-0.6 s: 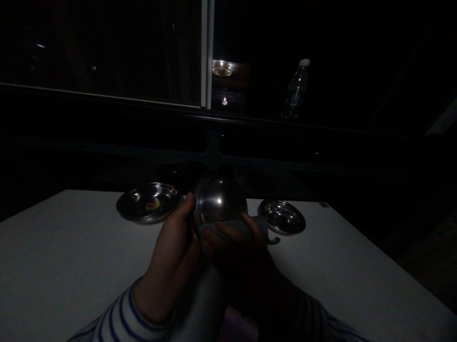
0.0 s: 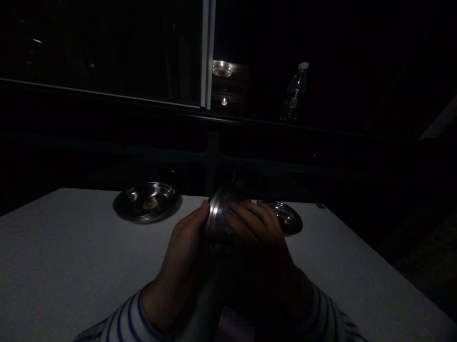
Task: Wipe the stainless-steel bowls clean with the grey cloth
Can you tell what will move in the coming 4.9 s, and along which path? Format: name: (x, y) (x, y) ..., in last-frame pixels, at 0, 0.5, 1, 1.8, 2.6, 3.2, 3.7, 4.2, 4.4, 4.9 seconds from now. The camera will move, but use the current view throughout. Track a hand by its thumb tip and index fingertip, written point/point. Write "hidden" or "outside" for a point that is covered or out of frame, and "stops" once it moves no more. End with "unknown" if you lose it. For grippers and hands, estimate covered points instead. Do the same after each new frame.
deep stainless-steel bowl: (226, 220) (231, 216) (229, 215) (234, 226) (229, 222) (233, 226) (231, 227) (227, 226) (229, 220) (231, 221)
grey cloth: (236, 224) (221, 232) (224, 221) (243, 206) (229, 219) (249, 203) (248, 205) (232, 216) (220, 228) (220, 232)
left hand: (214, 203)/(222, 209) (223, 207)/(226, 224) (217, 206)/(221, 222) (224, 211)/(224, 234) (214, 205)/(216, 232) (212, 203)/(219, 230) (215, 205)/(219, 230) (215, 207)/(214, 232) (213, 206)/(216, 225) (212, 202)/(217, 227)
right hand: (232, 233)/(225, 217) (223, 242)/(217, 224) (218, 250)/(209, 231) (251, 216)/(243, 202) (229, 239)/(227, 220) (254, 213)/(247, 201) (253, 216)/(245, 201) (235, 231)/(230, 213) (220, 249)/(217, 225) (221, 250)/(214, 229)

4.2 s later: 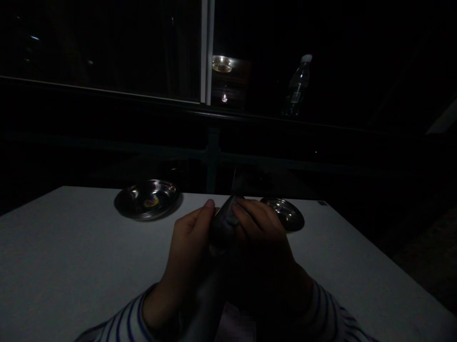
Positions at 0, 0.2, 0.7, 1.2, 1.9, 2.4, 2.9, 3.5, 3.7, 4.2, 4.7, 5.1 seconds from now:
grey cloth: (233, 214) (221, 225) (221, 229) (235, 212) (252, 201) (224, 222) (220, 226) (234, 216) (218, 226) (222, 223) (227, 219) (253, 201)
left hand: (216, 204)/(215, 229) (214, 203)/(217, 222) (213, 200)/(218, 225) (212, 200)/(223, 226) (210, 198)/(222, 224) (208, 204)/(222, 220) (210, 199)/(224, 225) (212, 202)/(230, 227) (210, 200)/(227, 217) (210, 202)/(226, 217) (212, 208)/(221, 227) (205, 201)/(221, 232)
right hand: (236, 229)/(232, 210) (221, 247)/(218, 222) (222, 247)/(215, 227) (241, 224)/(234, 207) (258, 210)/(249, 197) (228, 241)/(222, 219) (226, 243)/(220, 223) (236, 229)/(232, 209) (222, 244)/(218, 222) (216, 254)/(206, 232) (231, 237)/(228, 216) (259, 209)/(249, 196)

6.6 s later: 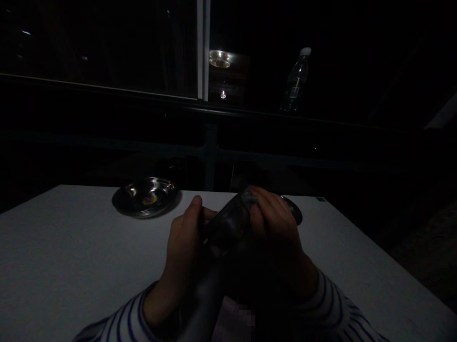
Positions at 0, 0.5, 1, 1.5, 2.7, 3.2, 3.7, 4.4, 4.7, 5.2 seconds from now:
deep stainless-steel bowl: (229, 222) (222, 215) (227, 213) (228, 225) (232, 218) (222, 217) (222, 210) (231, 217) (235, 220) (229, 218)
grey cloth: (248, 199) (216, 219) (216, 220) (244, 200) (249, 190) (217, 224) (253, 223) (223, 215) (251, 194) (242, 197)
left hand: (210, 205)/(221, 228) (204, 200)/(225, 214) (206, 203)/(219, 218) (207, 203)/(221, 223) (218, 197)/(228, 205) (211, 199)/(220, 207) (209, 196)/(216, 209) unknown
right hand: (255, 207)/(246, 193) (219, 240)/(216, 216) (221, 241)/(216, 220) (250, 208)/(243, 193) (256, 202)/(249, 187) (218, 237)/(212, 221) (211, 252)/(200, 238) (226, 231)/(220, 216) (256, 203)/(247, 192) (249, 212)/(238, 197)

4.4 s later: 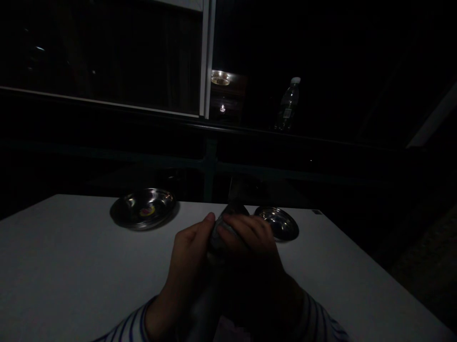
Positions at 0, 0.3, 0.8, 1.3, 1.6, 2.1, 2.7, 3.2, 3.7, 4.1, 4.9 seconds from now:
deep stainless-steel bowl: (229, 230) (233, 233) (227, 232) (228, 231) (223, 234) (227, 238) (230, 234) (228, 234) (223, 227) (224, 232) (219, 228)
grey cloth: (221, 229) (249, 208) (240, 211) (244, 209) (242, 217) (243, 225) (246, 216) (244, 214) (250, 208) (235, 219) (247, 220)
right hand: (225, 245)/(219, 230) (253, 217)/(245, 205) (247, 226)/(236, 211) (250, 224)/(240, 208) (250, 229)/(239, 212) (243, 248)/(232, 232) (246, 235)/(235, 219) (243, 235)/(233, 219) (253, 230)/(243, 211) (241, 239)/(232, 222) (253, 234)/(243, 213)

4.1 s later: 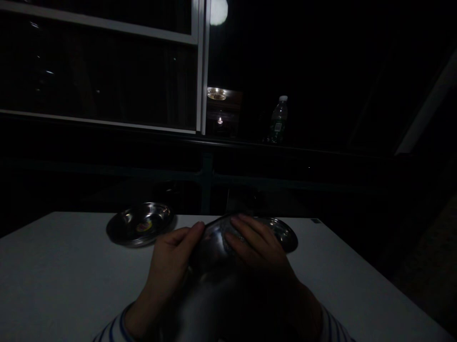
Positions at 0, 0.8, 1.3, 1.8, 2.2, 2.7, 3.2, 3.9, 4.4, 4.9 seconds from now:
deep stainless-steel bowl: (218, 247) (214, 243) (215, 244) (216, 244) (217, 245) (220, 248) (214, 241) (204, 227) (221, 249) (215, 236)
grey cloth: (229, 234) (241, 234) (240, 237) (228, 238) (239, 233) (242, 231) (244, 229) (246, 226) (227, 240) (249, 220)
left hand: (204, 224)/(199, 251) (184, 212)/(187, 230) (183, 214)/(185, 232) (192, 220)/(189, 241) (189, 216)/(191, 232) (190, 214)/(195, 225) (181, 210)/(190, 210) (174, 206)/(183, 206) (215, 226)/(212, 250) (185, 209)/(194, 213)
right hand: (236, 254)/(226, 236) (247, 248)/(236, 227) (243, 258)/(230, 241) (240, 259)/(225, 245) (245, 252)/(232, 235) (248, 246)/(235, 226) (249, 245)/(240, 223) (251, 236)/(244, 212) (232, 256)/(220, 235) (254, 233)/(245, 212)

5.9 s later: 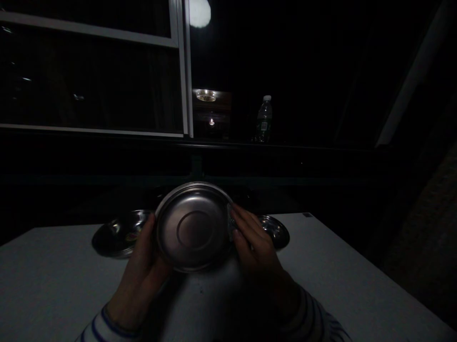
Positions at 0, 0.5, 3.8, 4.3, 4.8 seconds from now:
grey cloth: (231, 223) (229, 227) (227, 233) stops
left hand: (165, 213)/(173, 212) (167, 214)/(173, 216) (165, 222)/(168, 218) (167, 222)/(170, 216) (169, 225)/(172, 218)
right hand: (235, 233)/(228, 209) (235, 239)/(225, 217) (209, 264)/(196, 258) (214, 259)/(204, 255) (213, 260)/(204, 256)

